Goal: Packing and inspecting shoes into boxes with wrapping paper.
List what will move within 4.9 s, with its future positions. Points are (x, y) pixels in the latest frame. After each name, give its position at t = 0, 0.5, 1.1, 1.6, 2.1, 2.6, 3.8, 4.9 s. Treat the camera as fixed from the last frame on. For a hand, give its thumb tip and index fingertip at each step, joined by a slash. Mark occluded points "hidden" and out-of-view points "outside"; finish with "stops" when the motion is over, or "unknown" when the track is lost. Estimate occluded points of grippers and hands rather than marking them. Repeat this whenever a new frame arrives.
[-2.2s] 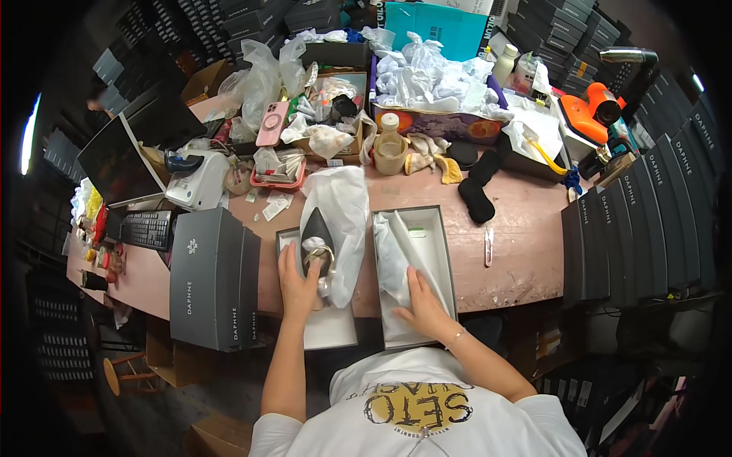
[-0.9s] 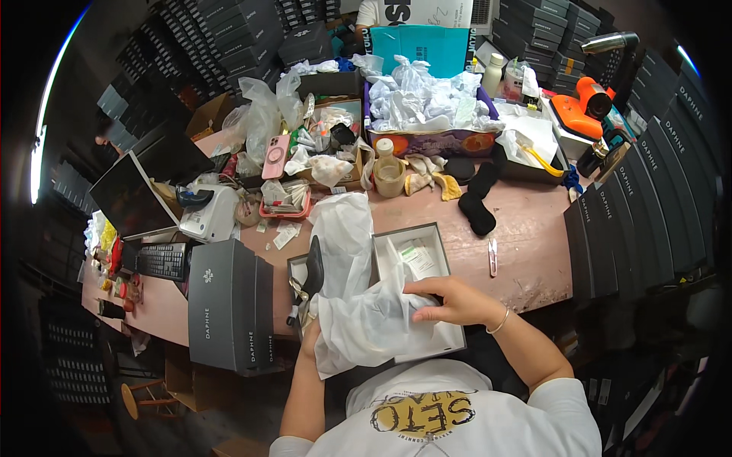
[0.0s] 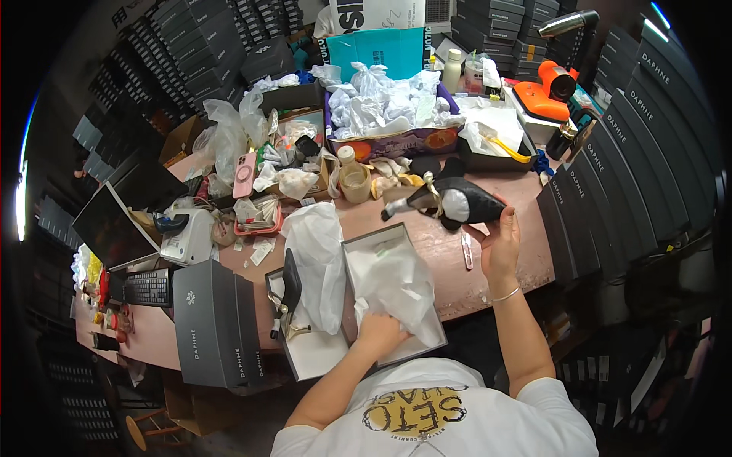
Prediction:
black pointed shoe with gold heel: (452, 202) (430, 244) (394, 288) (375, 299) (343, 299) (339, 296) (364, 335) (363, 333)
white translucent shoe bag: (398, 291) (374, 290) stops
white paper stuffing wad: (455, 206) (441, 244) (398, 288) (378, 300) (376, 262) stops
left hand: (410, 327)/(397, 316) (408, 324)/(397, 314) (379, 295)/(400, 289) (380, 325)/(371, 297) (330, 310)/(355, 303) (308, 306)/(333, 289) (336, 291)/(354, 287) (345, 304)/(350, 297)
right hand: (512, 208)/(492, 197) (492, 205)/(467, 205) (399, 247)/(402, 235) (391, 306)/(386, 292) (376, 290)/(377, 286) (329, 321)/(339, 309) (342, 337)/(357, 318) (348, 338)/(350, 304)

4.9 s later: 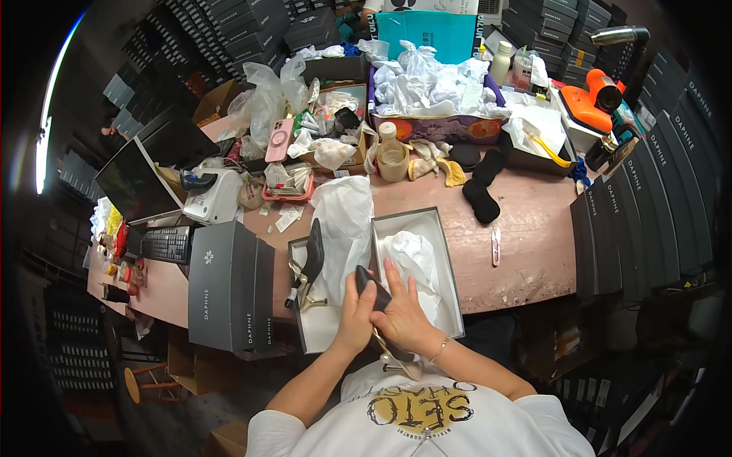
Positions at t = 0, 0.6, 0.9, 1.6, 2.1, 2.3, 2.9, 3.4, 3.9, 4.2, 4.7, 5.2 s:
black pointed shoe with gold heel: (381, 314) (391, 314) (396, 318) (394, 323) (387, 322) (397, 311) (396, 303) (387, 286) (388, 287) (394, 286) (371, 273) (365, 272)
white paper stuffing wad: (406, 244) (406, 244) (406, 244) (406, 244) (406, 244) (406, 244) (423, 210) (392, 288) (388, 288) (394, 285) (365, 263) hidden
left hand: (368, 282)/(374, 276) (376, 277)/(385, 267) (384, 286)/(392, 276) (384, 281)/(393, 279) (380, 291)/(391, 284) (390, 320)/(399, 314) (394, 334)/(388, 307) (395, 321)/(381, 288) (393, 323)/(380, 290) (388, 316)/(380, 290) (349, 282)/(385, 283) (366, 296)/(393, 273)
right hand: (365, 318)/(372, 282) (374, 325)/(388, 300) (383, 334)/(395, 309) (403, 335)/(400, 311) (391, 364)/(393, 339) (420, 346)/(407, 327) (420, 232)/(424, 216) (405, 300)/(411, 287) (391, 301)/(398, 285) (392, 298)/(401, 236) (408, 282)/(410, 242) (383, 333)/(380, 319)

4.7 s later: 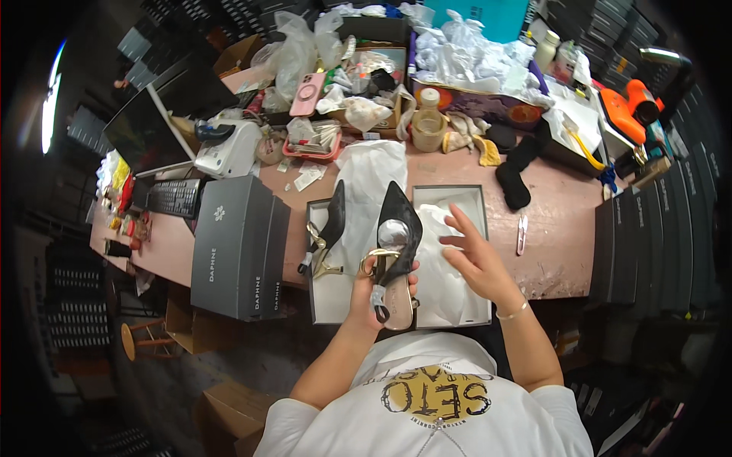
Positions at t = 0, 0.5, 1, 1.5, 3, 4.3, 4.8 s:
black pointed shoe with gold heel: (331, 225) (331, 225) (331, 225) (331, 225) (331, 225) (336, 228) (438, 295)
black pointed shoe with gold heel: (396, 246) (390, 244) (408, 234) (415, 263) (444, 255) stops
black cleaning sponge: (514, 187) (514, 187) (514, 187) (507, 180) (457, 227) hidden (429, 208)
left hand: (373, 253)/(411, 258) (391, 270)/(421, 248) (410, 268)/(391, 245) (417, 257)/(415, 238) (424, 256)/(414, 230) (357, 246)/(358, 227) (426, 323)/(424, 302)
right hand: (438, 261)/(444, 218) (406, 313)/(405, 298) (413, 294)/(402, 285) (501, 200)/(507, 186) (475, 246)/(465, 224) (427, 319)/(411, 300) (445, 215)/(446, 204)

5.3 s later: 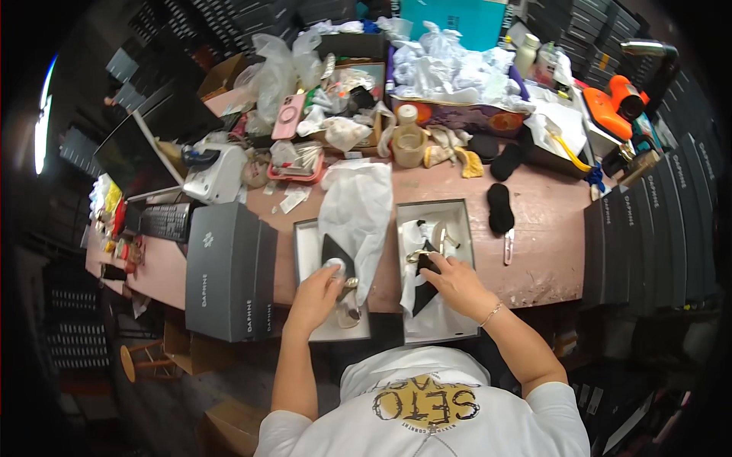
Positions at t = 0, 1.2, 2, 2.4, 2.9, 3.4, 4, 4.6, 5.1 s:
black pointed shoe with gold heel: (341, 274) (320, 285) (318, 285) (273, 279) (401, 304) (409, 296) (386, 296) (531, 288) (450, 295)
black pointed shoe with gold heel: (427, 274) (332, 266) (341, 269) (313, 221) (447, 295) (470, 287) (547, 260) stops
white translucent shoe bag: (432, 299) (432, 299) (432, 299) (432, 299) (432, 299) (432, 299) (432, 299) (466, 218) (426, 222)
left hand: (337, 281)/(334, 267) (315, 301)/(314, 291) (327, 317)/(330, 299) (290, 292)/(265, 271) (387, 287)/(408, 282) (396, 264)/(419, 271) (416, 336)/(422, 315) (452, 215)/(451, 210) (388, 260)/(386, 241)
right hand: (437, 284)/(427, 274) (343, 319)/(334, 281) (361, 298)/(344, 297) (339, 236)/(324, 215) (462, 248)/(434, 242) (496, 248)/(477, 247) (443, 344)/(429, 273) (556, 343)/(537, 273) (459, 329)/(455, 288)

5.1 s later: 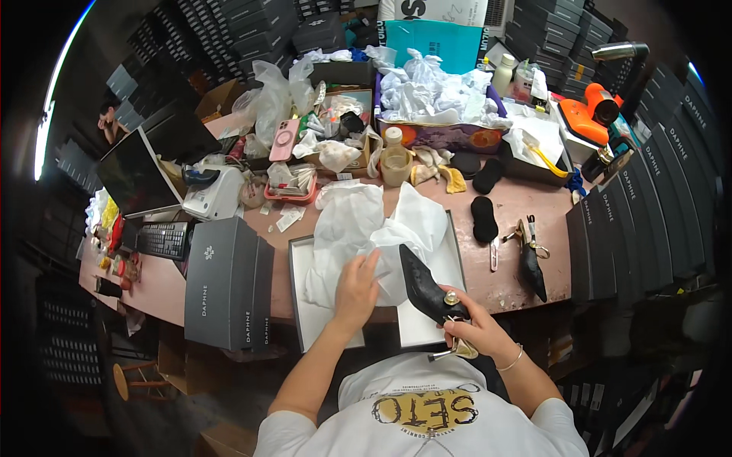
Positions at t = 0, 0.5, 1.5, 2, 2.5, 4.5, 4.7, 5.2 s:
black pointed shoe with gold heel: (435, 297) (449, 285) (421, 275) (409, 271) (418, 265) hidden hidden hidden
white translucent shoe bag: (408, 234) (401, 238) (359, 310) (390, 275) (413, 263) (406, 265) (357, 248) (524, 278)
white foam divider sheet: hidden hidden hidden hidden hidden hidden (440, 274) (430, 259)
left hand: (375, 271)/(371, 252) (408, 275)/(402, 270) (431, 331)/(431, 329) (411, 340)/(412, 333) (440, 351)/(438, 336) (353, 267)/(361, 256) (331, 266)/(332, 250) (413, 297)/(439, 278)
right hand: (446, 327)/(439, 290) (449, 303)/(450, 270) (439, 285)/(424, 279) (423, 281)/(419, 265) (411, 273)/(407, 260) (373, 298)/(383, 258) (417, 317)/(400, 293) (516, 296)/(518, 274)

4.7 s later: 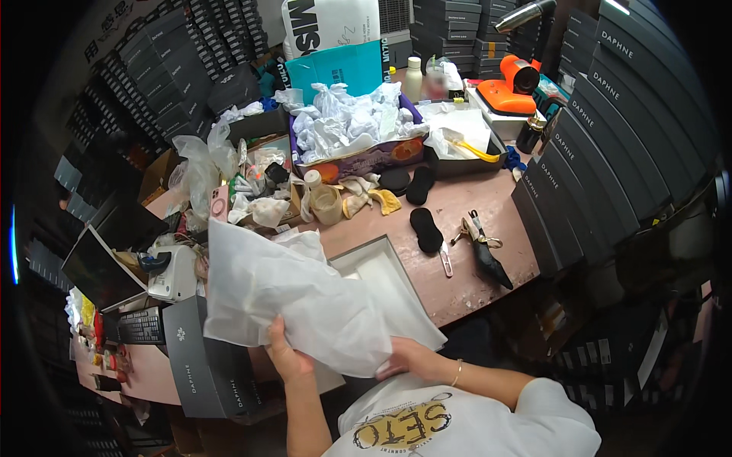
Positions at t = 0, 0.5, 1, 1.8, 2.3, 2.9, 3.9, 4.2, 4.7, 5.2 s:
black pointed shoe with gold heel: (485, 254) (485, 254) (485, 254) (485, 254) (485, 254) (461, 253) (409, 298) (385, 296) (373, 311) (369, 310)
white translucent shoe bag: (303, 299) (469, 286) (475, 279) (381, 323) (378, 326) (364, 313) stops
white translucent shoe bag: (300, 243) (300, 243) (300, 243) (300, 243) (300, 243) (300, 243) (302, 299) (298, 251) (311, 306) (307, 279)
white foam divider sheet: (395, 299) (388, 284) (409, 303) (362, 268) (369, 298) (369, 292) (369, 292) hidden hidden hidden
left hand: (288, 319)/(287, 304) (382, 323)/(401, 299) (397, 301)/(405, 286) (332, 272)/(340, 257) (379, 310)/(384, 303) (414, 298)/(405, 275) (274, 250)/(276, 243) (294, 269)/(297, 252) (314, 320)/(304, 312) (333, 316)/(330, 310)
right hand: (382, 346)/(363, 326) (475, 300)/(474, 277) (496, 288)/(496, 262) (392, 356)/(387, 318) (393, 343)/(393, 314) (468, 291)/(473, 271) (429, 335)/(410, 313) (418, 315)/(390, 309) (391, 303)/(366, 324) (366, 295)/(354, 311)

